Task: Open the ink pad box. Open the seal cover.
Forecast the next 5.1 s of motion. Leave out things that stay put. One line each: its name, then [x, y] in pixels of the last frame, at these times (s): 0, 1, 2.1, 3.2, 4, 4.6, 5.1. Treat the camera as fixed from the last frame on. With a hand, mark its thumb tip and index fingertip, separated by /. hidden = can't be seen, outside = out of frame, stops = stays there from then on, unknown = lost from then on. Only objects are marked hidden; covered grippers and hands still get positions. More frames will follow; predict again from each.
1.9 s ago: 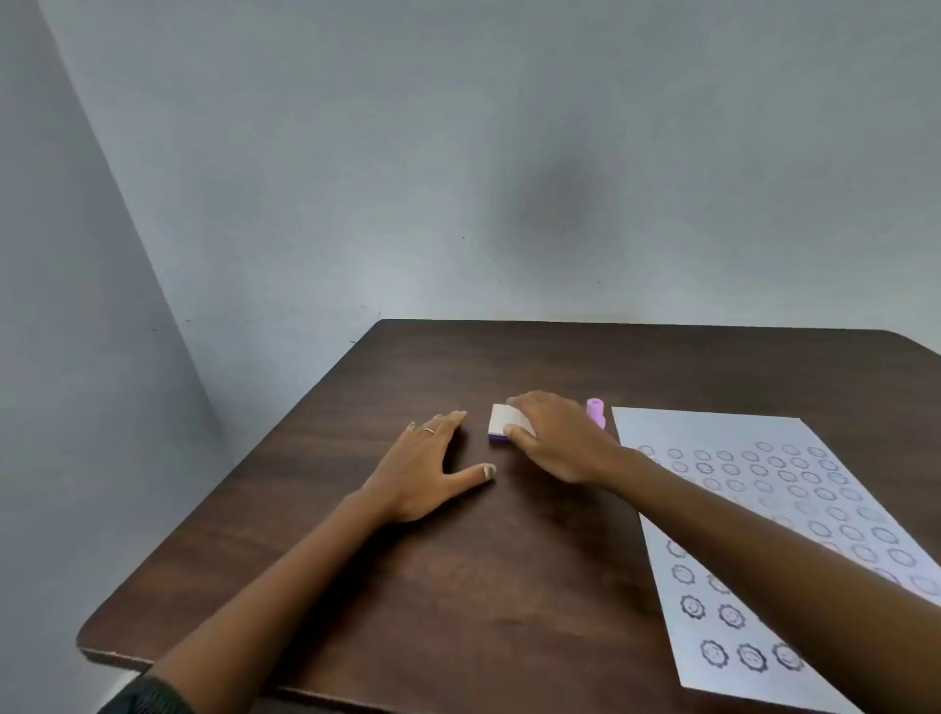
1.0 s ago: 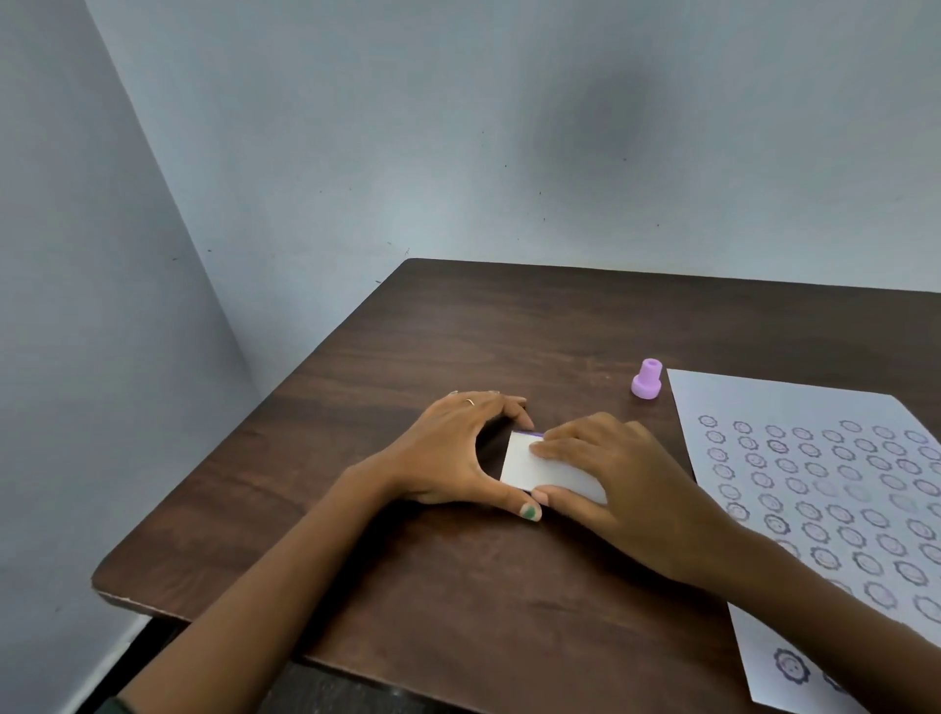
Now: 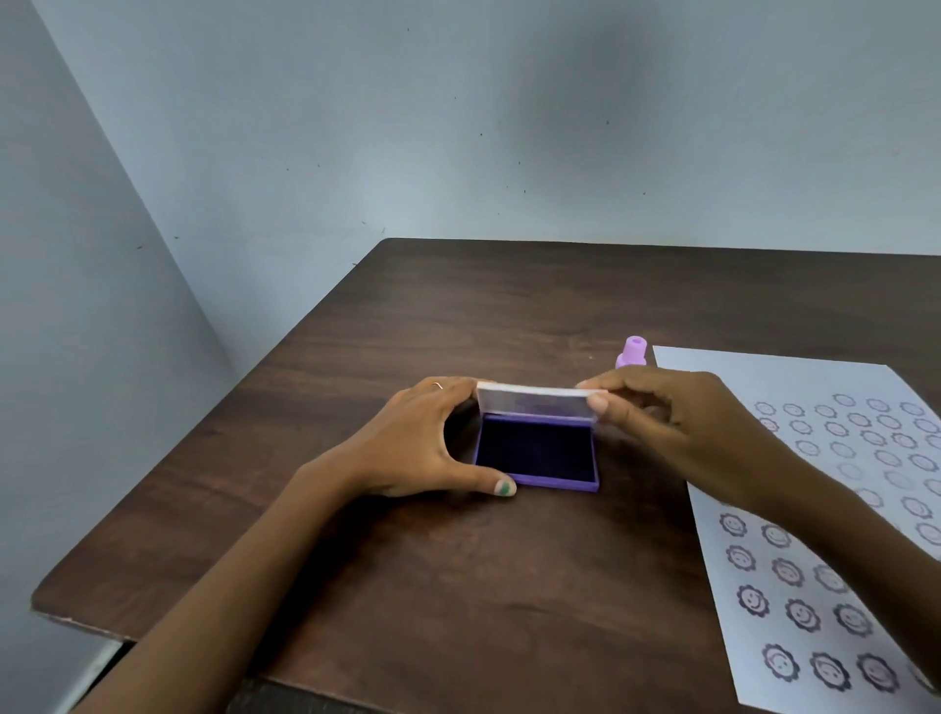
pink seal stamp: [634, 349] [634, 349] [634, 349] [626, 362] [668, 341] [665, 332] [664, 328]
pink seal cap with yellow smiley: [629, 362] [629, 362] [629, 362] [620, 380] [646, 339] [643, 331] [641, 326]
white paper sheet with smiley stamps: [826, 486] [826, 486] [880, 573] [834, 556] stops
left hand: [517, 486]/[512, 390] [518, 487]/[516, 367] [524, 478]/[495, 362] [517, 443]/[494, 358] [664, 347]/[651, 327] [663, 343]/[648, 317] [658, 334]/[647, 305]
right hand: [594, 396]/[568, 384] [605, 395]/[590, 379] [691, 435]/[711, 387] [622, 365]/[625, 347] [681, 322]/[661, 331] [682, 322]/[661, 317] [682, 325]/[674, 309]

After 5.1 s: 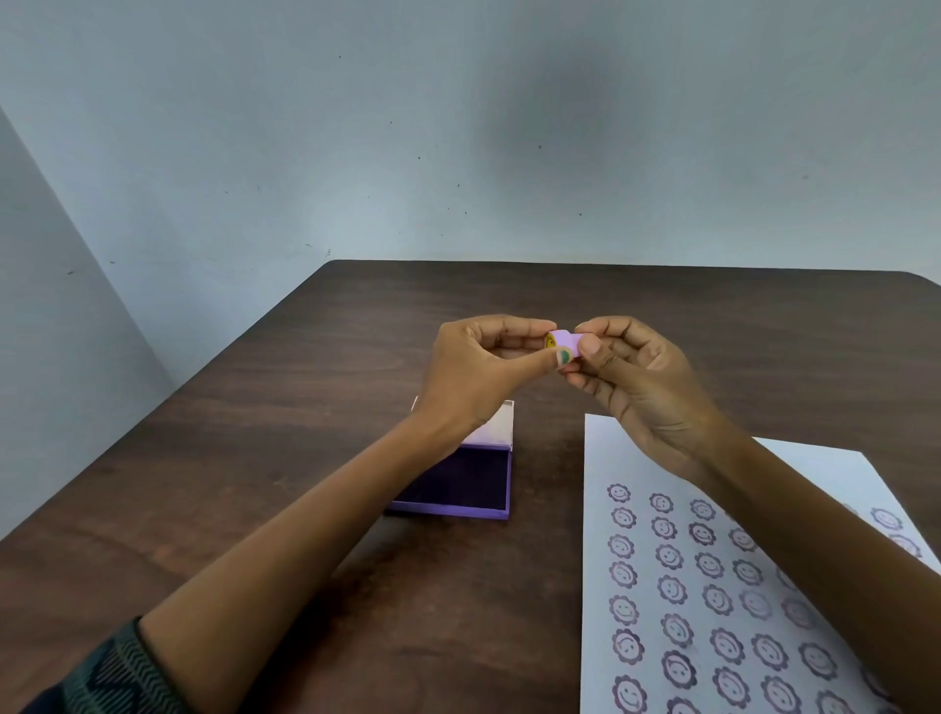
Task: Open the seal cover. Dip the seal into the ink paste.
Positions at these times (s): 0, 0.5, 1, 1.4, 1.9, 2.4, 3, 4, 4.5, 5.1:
purple ink pad box with white lid: [465, 476] [465, 476] [465, 476] [465, 476] [465, 476] [456, 486] [436, 492] [436, 491] [426, 496] [427, 497]
pink seal stamp: [575, 346] [607, 337] [594, 353] [566, 371] [558, 360] [413, 457] [400, 474] stops
pink seal cap with yellow smiley: [556, 345] [564, 406] [559, 424] [551, 426] stops
left hand: [566, 353]/[556, 324] [573, 411]/[583, 384] [581, 423]/[586, 404] [533, 387]/[536, 375] [431, 422]/[434, 361] [393, 518]/[422, 427] [396, 516]/[421, 432] [399, 518]/[436, 410] stops
right hand: [588, 343]/[581, 327] [611, 334]/[616, 322] [598, 343]/[606, 335] [567, 365]/[576, 354] [554, 355]/[567, 346] [406, 456]/[388, 436] [393, 485]/[386, 463] [398, 489]/[386, 469] [396, 479]/[388, 460] [395, 478]/[385, 458]

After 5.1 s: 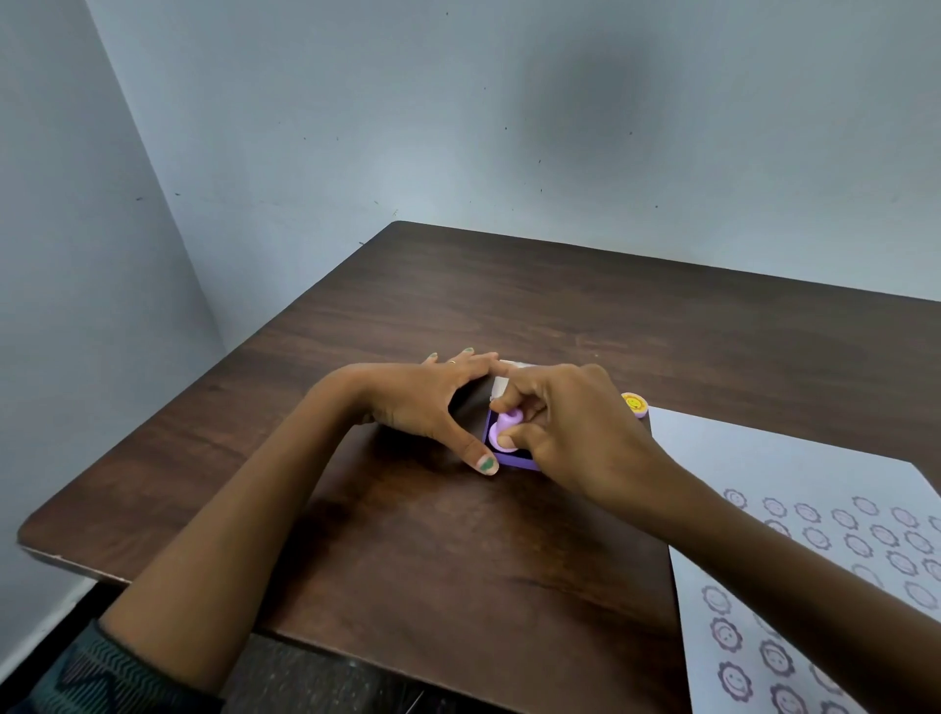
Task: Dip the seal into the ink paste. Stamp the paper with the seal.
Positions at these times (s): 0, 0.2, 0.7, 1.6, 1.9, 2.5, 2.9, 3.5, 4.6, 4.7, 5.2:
purple ink pad box with white lid: [513, 453] [512, 455] [513, 455] [510, 455] [511, 454] [547, 430] stops
pink seal stamp: [506, 428] [505, 430] [505, 429] [507, 426] [505, 427] [643, 384] [838, 401] outside [865, 476] [863, 478] [858, 484]
left hand: [495, 471]/[522, 369] [494, 469]/[521, 369] [495, 470]/[522, 370] [495, 470]/[524, 372] [495, 470]/[521, 373] [506, 460]/[527, 358] [729, 437]/[695, 331] [846, 549]/[794, 422] [832, 547]/[789, 426] stops
right hand: [498, 430]/[489, 410] [501, 428]/[489, 412] [503, 429]/[491, 414] [499, 425]/[500, 410] [500, 427]/[493, 412] [670, 388]/[638, 367] [873, 413]/[838, 384] outside/[936, 401] [855, 479]/[852, 431] [854, 481]/[850, 435] [852, 485]/[843, 440]

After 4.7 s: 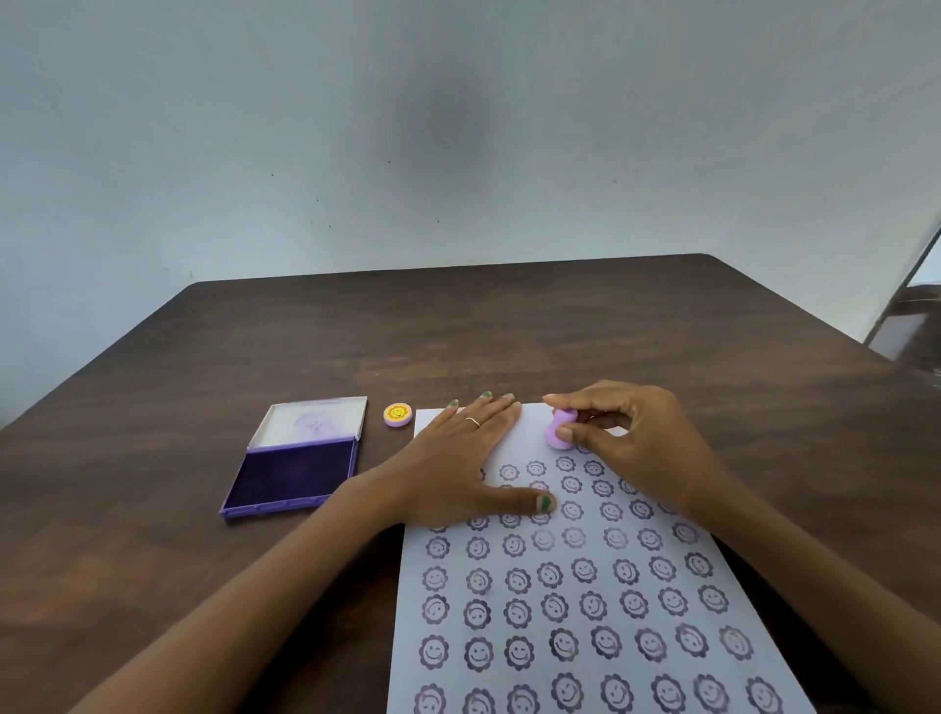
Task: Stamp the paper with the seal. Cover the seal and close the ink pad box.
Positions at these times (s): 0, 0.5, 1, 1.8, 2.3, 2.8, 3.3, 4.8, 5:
pink seal stamp: [562, 428] [560, 434] [558, 435] [558, 432] [557, 434] [556, 433] [568, 416] [469, 351] [468, 347]
pink seal cap with yellow smiley: [397, 414] [397, 414] [397, 414] [397, 414] [397, 414] [397, 414] [397, 414] [445, 346] [454, 350]
left hand: [547, 497]/[525, 396] [546, 494]/[525, 396] [546, 494]/[525, 396] [545, 499]/[523, 399] [545, 497]/[524, 401] [544, 497]/[522, 398] [545, 493]/[521, 397] [448, 353]/[450, 332] [454, 358]/[454, 334]
right hand: [557, 433]/[546, 394] [557, 436]/[543, 400] [552, 443]/[540, 406] [545, 450]/[541, 420] [544, 452]/[541, 427] [541, 451]/[542, 426] [554, 434]/[554, 407] [487, 353]/[481, 337] [482, 350]/[477, 332]

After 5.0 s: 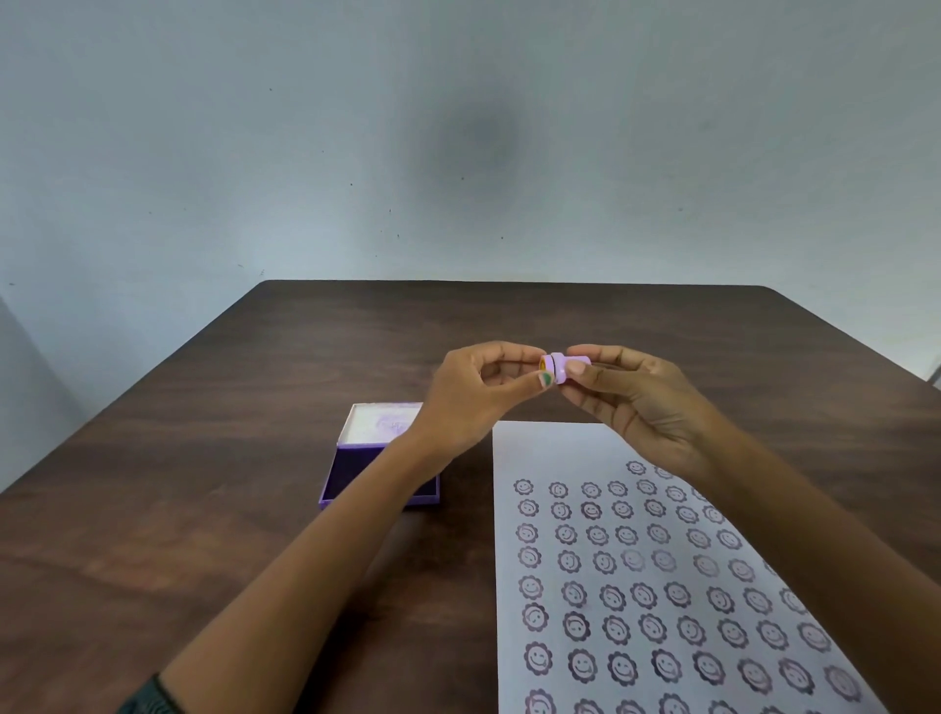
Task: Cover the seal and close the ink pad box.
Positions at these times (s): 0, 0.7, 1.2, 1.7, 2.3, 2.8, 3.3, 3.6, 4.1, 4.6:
purple ink pad box with white lid: [365, 459] [365, 459] [365, 459] [365, 459] [365, 459] [385, 466] [385, 461] [378, 461] [362, 464] [377, 467]
pink seal stamp: [570, 367] [559, 367] [544, 408] [588, 378] [504, 412] stops
pink seal cap with yellow smiley: [548, 368] [539, 371] [528, 414] [573, 383] [502, 428] stops
left hand: [549, 375]/[546, 352] [542, 374]/[538, 354] [510, 381]/[497, 343] [405, 454]/[383, 379] [398, 496]/[370, 399] [397, 510]/[368, 400] [392, 505]/[355, 376] [394, 501]/[370, 396] [382, 502]/[374, 422] [374, 491]/[374, 419]
right hand: [578, 370]/[568, 352] [554, 369]/[556, 351] [536, 398]/[549, 390] [574, 371]/[590, 361] [494, 401]/[500, 389] [417, 402]/[413, 394] [410, 380]/[407, 386] [394, 384]/[393, 388] [373, 476]/[369, 459] [379, 493]/[384, 441]

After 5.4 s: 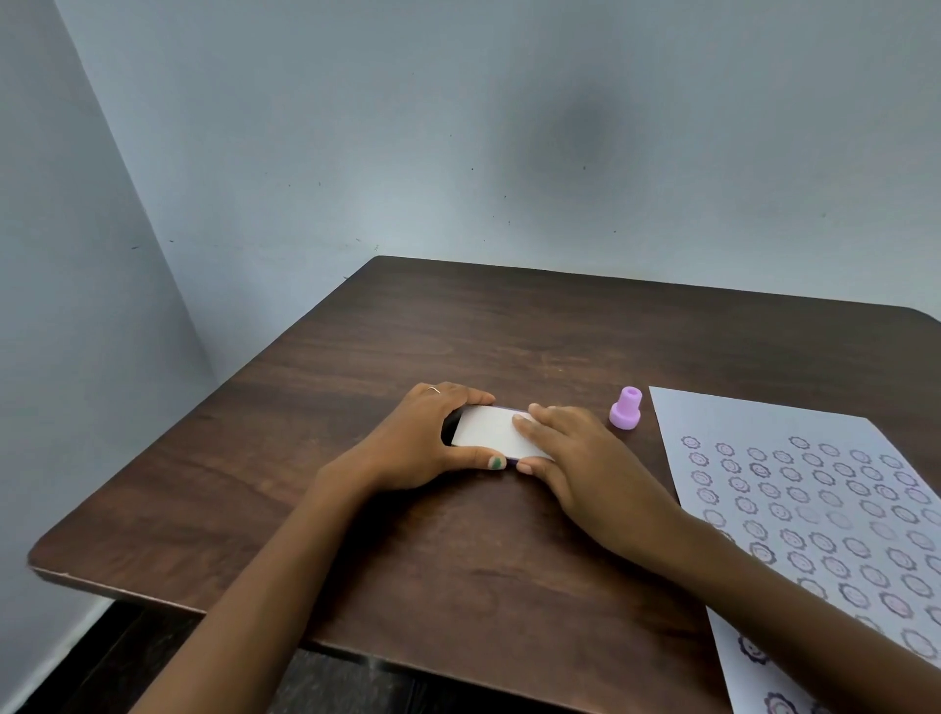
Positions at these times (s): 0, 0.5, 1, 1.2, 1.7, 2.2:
purple ink pad box with white lid: [503, 436] [524, 436] [539, 391] stops
white paper sheet with smiley stamps: [823, 514] [823, 514] [807, 507] [807, 506] stops
left hand: [504, 459]/[497, 392] [570, 493]/[550, 396] [585, 444]/[562, 368] [589, 440]/[570, 365] stops
right hand: [517, 453]/[511, 404] [640, 401]/[620, 384] [676, 423]/[682, 385] [672, 425]/[679, 386] [646, 402]/[651, 358] [617, 406]/[612, 395]

